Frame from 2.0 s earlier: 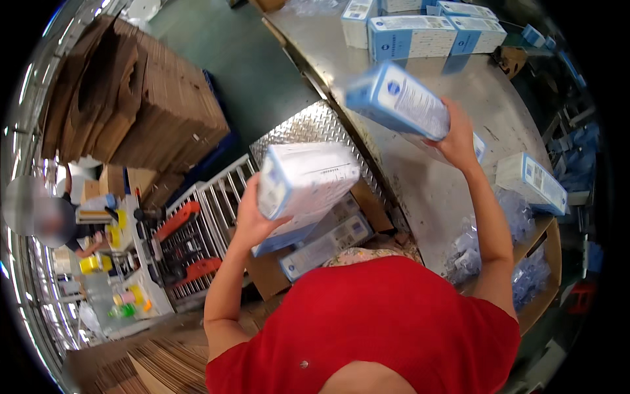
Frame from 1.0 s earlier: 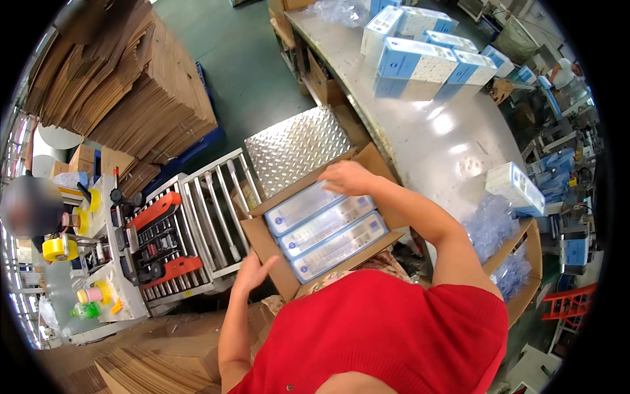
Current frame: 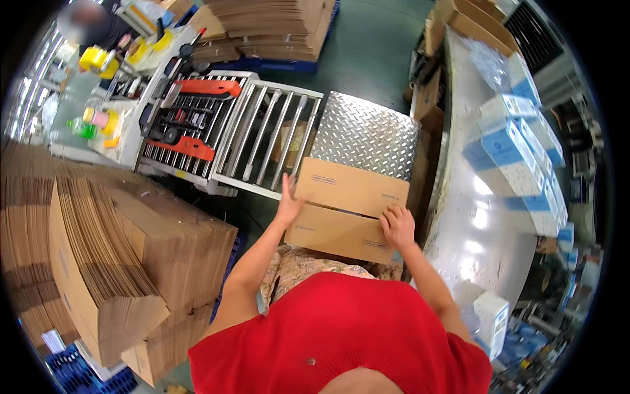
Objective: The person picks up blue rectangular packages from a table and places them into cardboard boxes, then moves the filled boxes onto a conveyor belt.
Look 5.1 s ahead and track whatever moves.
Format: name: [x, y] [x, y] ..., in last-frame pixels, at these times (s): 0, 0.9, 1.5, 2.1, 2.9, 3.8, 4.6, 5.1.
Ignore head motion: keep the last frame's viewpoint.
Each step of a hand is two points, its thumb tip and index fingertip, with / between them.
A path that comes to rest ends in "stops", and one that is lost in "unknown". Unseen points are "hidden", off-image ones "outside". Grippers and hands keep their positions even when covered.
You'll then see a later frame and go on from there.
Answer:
brown cardboard box: [346, 210] [251, 111] [206, 105] [176, 115] [176, 115] hidden hidden hidden
brown cardboard box: hidden hidden hidden [64, 277] hidden [175, 193] [357, 191] [353, 170]
left hand: [308, 197]/[285, 174] [242, 99]/[229, 85] [234, 98]/[223, 85] [139, 198]/[123, 192] [93, 255]/[81, 247] [145, 235]/[143, 234] [282, 96]/[225, 92] [241, 134]/[252, 107]
right hand: [384, 219]/[386, 210] [307, 120]/[324, 109] [233, 103]/[242, 92] [344, 140]/[342, 135] [307, 147]/[305, 148] [191, 230]/[174, 182] [381, 192]/[392, 170] [422, 163]/[426, 157]

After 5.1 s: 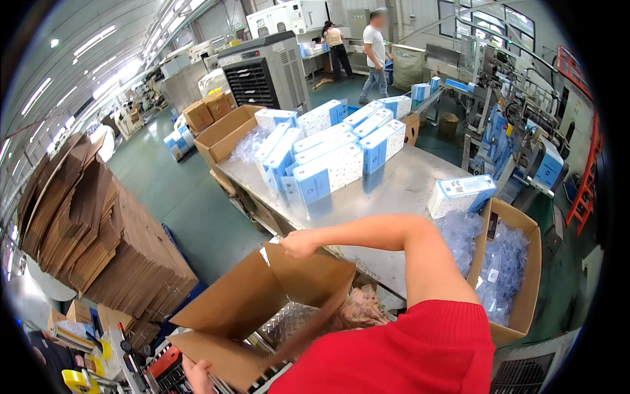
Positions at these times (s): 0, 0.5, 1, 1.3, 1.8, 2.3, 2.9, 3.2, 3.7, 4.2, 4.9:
brown cardboard box: [264, 310] [254, 328] [260, 328] [278, 316] [292, 300] [254, 344] [285, 322] [313, 336] stops
blue and white package: [328, 173] [328, 173] [328, 173] [328, 173] [328, 173] [328, 173] [328, 173] [331, 180] [341, 193] [351, 201] [220, 277]
blue and white package: hidden hidden hidden hidden [279, 169] [279, 169] [279, 169] [279, 169] [268, 173] [263, 193] [300, 321]
left hand: [207, 361]/[194, 343] [253, 360]/[245, 354] [264, 331]/[258, 322] [237, 326]/[229, 319] [229, 345]/[223, 340] [253, 343]/[235, 324] [229, 364]/[225, 361] [233, 354]/[220, 355] [265, 200]/[250, 179] [265, 204]/[246, 188] [310, 328]/[296, 309]
right hand: [288, 256]/[287, 250] [252, 347]/[233, 341] [223, 287]/[221, 271] [274, 305]/[263, 286] [317, 247]/[326, 245] [279, 277]/[284, 261] [321, 267]/[311, 247] [325, 197]/[315, 176] [341, 209]/[329, 187] [347, 209]/[339, 192] [258, 282]/[231, 244]

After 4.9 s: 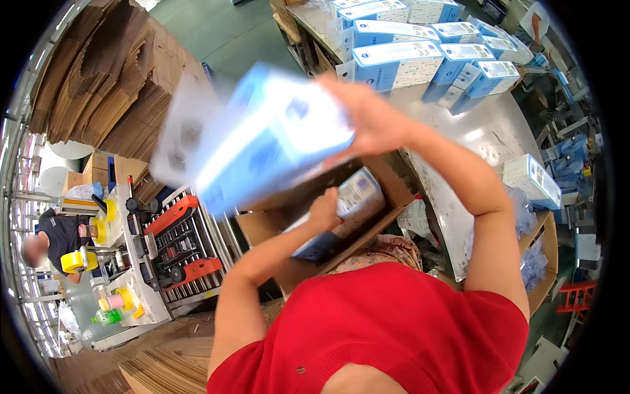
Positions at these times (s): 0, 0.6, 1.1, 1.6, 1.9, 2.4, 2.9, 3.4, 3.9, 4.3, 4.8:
blue and white package: [271, 138] [337, 210] [337, 210] [337, 210] [337, 210] hidden hidden hidden hidden hidden hidden
blue and white package: [337, 212] [355, 225] [355, 225] [355, 225] [355, 225] hidden hidden hidden hidden hidden hidden
blue and white package: [397, 65] [397, 65] [408, 77] [466, 122] [461, 128] [351, 120] [345, 192] [343, 192] [356, 183] stops
blue and white package: [394, 34] [394, 34] [366, 49] [369, 54] [380, 66] [351, 229] [353, 247] [357, 235] stops
blue and white package: [463, 61] [463, 61] [463, 61] [463, 61] [463, 61] [463, 61] [463, 61] [463, 61] [463, 61] [463, 61] [417, 126]
left hand: [340, 221]/[335, 193] [372, 214]/[384, 211] [361, 63]/[370, 38] [369, 66]/[368, 42] [345, 117]/[320, 73] [360, 229]/[357, 205] [366, 225]/[361, 217] [349, 219]/[353, 194] [347, 200]/[344, 192] [367, 125]/[368, 118] [406, 66]/[406, 56]
right hand: [328, 162]/[307, 96] [344, 176]/[345, 173] [391, 109]/[392, 80] [447, 146]/[453, 117] [451, 146]/[457, 117] [374, 180]/[371, 118] [336, 198]/[328, 189] [490, 180]/[489, 178] [494, 173]/[492, 170] [409, 145]/[399, 125] [414, 134]/[410, 100]

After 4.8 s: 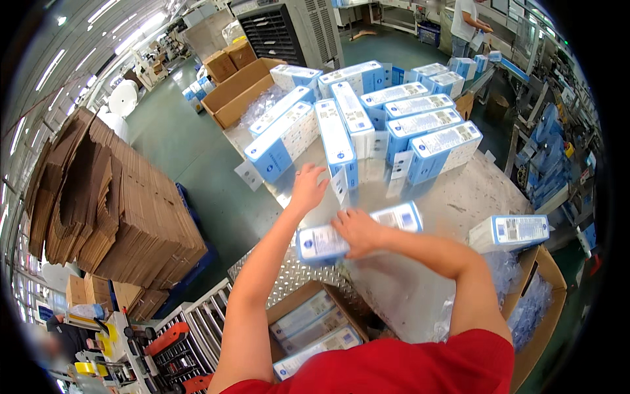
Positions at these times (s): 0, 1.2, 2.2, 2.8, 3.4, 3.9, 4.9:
brown cardboard box: [313, 330] [313, 330] [313, 330] [295, 342] [299, 335] [305, 332] [221, 334]
blue and white package: [359, 233] [401, 219] [284, 330] [279, 324] [279, 324] hidden hidden
blue and white package: [336, 143] [263, 284] [282, 354] [282, 354] [282, 354] hidden hidden
left hand: [326, 182]/[324, 169] [258, 328]/[223, 283] [260, 363]/[233, 346] [250, 352]/[228, 341] [290, 358]/[271, 334] [274, 346]/[256, 336] [196, 336]/[190, 328]
right hand: [348, 255]/[335, 222] [400, 239]/[405, 203] [308, 325]/[293, 315] [323, 320]/[329, 283] [301, 306]/[293, 295] [328, 308]/[332, 287] [254, 320]/[250, 303]

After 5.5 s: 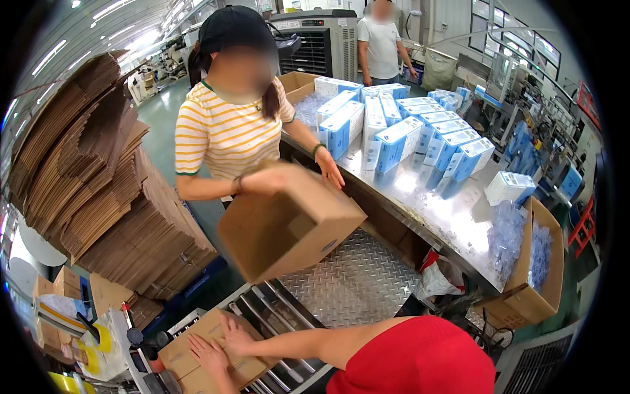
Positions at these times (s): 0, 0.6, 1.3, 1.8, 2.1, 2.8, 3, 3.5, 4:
brown cardboard box: [215, 357] [201, 357] hidden hidden hidden hidden hidden hidden hidden
brown cardboard box: hidden hidden hidden hidden hidden hidden outside [456, 259] [412, 270]
left hand: [211, 343]/[192, 336] [292, 349]/[264, 343] [290, 375]/[274, 375] unknown
right hand: [222, 339]/[225, 315] [364, 301]/[360, 299] [432, 260]/[430, 238] [423, 250]/[421, 233] [397, 276]/[389, 266] [384, 303]/[376, 297] [388, 304]/[377, 296] [442, 338]/[436, 324] [413, 260]/[412, 252]

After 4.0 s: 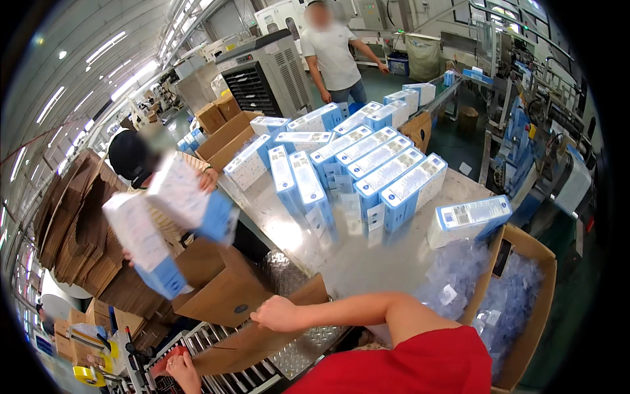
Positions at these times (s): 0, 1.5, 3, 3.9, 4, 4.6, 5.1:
brown cardboard box: [258, 333] [226, 350] [262, 333] [262, 356] [267, 350] [275, 329] [275, 329]
blue and white package: [413, 190] [413, 190] [413, 190] [413, 190] [413, 190] [411, 201] [384, 243]
left hand: [187, 353]/[188, 360] [240, 393]/[222, 368] [219, 378]/[219, 372] [221, 378]/[220, 373] [225, 379]/[225, 375] [277, 268]/[277, 257] [329, 224]/[326, 226]
right hand: [263, 324]/[265, 317] [228, 331]/[211, 314] [307, 276]/[314, 271] [304, 318]/[309, 304] [311, 314]/[313, 305] [393, 231]/[382, 209] [391, 258]/[371, 235]

